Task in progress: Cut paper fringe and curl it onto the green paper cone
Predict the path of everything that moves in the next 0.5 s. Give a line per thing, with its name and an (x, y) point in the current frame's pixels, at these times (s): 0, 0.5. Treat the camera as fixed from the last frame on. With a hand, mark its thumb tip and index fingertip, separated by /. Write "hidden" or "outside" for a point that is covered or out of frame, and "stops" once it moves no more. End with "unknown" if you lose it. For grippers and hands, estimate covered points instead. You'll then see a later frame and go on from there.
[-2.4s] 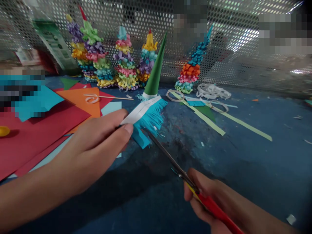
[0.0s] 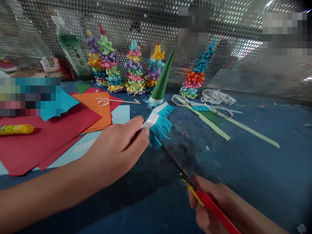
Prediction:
right hand: (182, 176)/(191, 215) outside/(207, 216)

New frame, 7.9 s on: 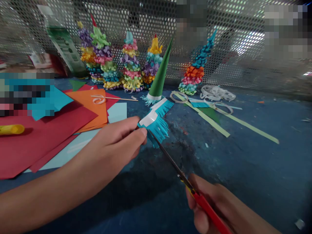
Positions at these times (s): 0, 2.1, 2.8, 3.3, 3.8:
red and yellow scissors: (189, 186) (189, 184) (198, 185) (220, 161) (224, 163)
blue fringed paper strip: (156, 120) (154, 119) (150, 116) (143, 116) (135, 122)
left hand: (146, 128)/(132, 146) (146, 130)/(132, 146) (136, 123)/(128, 134) (122, 87)/(128, 120) (119, 123)/(122, 128)
right hand: (181, 189)/(191, 212) (185, 204)/(190, 216) (200, 220)/(206, 215) (235, 170)/(222, 159) (170, 116)/(159, 104)

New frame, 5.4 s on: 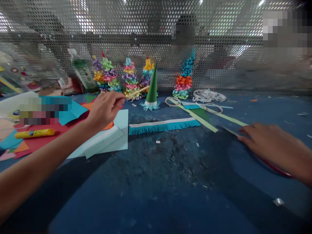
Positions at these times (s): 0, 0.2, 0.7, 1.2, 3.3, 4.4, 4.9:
blue fringed paper strip: (164, 126) (164, 126) (153, 126) (160, 126) (137, 138) (129, 136) (129, 135)
thin wooden stick: (134, 94) (168, 126) (153, 132) (173, 133) (176, 139) (177, 137) hidden
left hand: (125, 103)/(127, 101) (151, 127)/(150, 127) (135, 144)/(134, 137) (107, 103)/(100, 110) unknown

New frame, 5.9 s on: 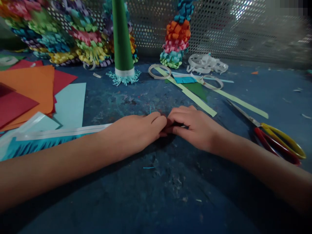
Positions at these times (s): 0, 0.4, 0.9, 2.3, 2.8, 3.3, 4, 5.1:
blue fringed paper strip: (76, 134) (76, 132) (73, 133) (92, 136) (84, 132) (88, 132) (86, 132) (84, 131)
thin wooden stick: hidden hidden hidden (160, 131) (167, 131) (173, 131) hidden (178, 128)
left hand: (160, 132)/(156, 131) (155, 131)/(156, 132) (164, 142)/(157, 130) (155, 145)/(161, 147) (160, 128)/(157, 129) (160, 140)/(156, 136) (157, 131)/(156, 136) (156, 131)/(155, 136)
right hand: (168, 126)/(169, 132) (171, 130)/(172, 136) (168, 126)/(168, 131) (165, 128)/(162, 131) (166, 128)/(165, 130) (169, 135)/(168, 133) (166, 131)/(165, 132) (166, 129)/(165, 128)

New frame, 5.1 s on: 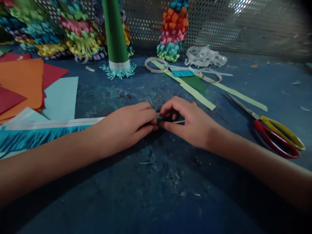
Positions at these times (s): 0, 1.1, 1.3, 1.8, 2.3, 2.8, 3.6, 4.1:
blue fringed paper strip: (76, 126) (76, 125) (76, 125) (74, 125) (69, 126) (69, 125) (58, 125) (42, 126)
left hand: (153, 126)/(152, 131) (155, 130)/(150, 129) (151, 127)/(150, 129) (150, 123)/(150, 124) (150, 126)/(147, 128) (150, 125)/(148, 128) (150, 125)/(148, 127) (149, 123)/(147, 125)

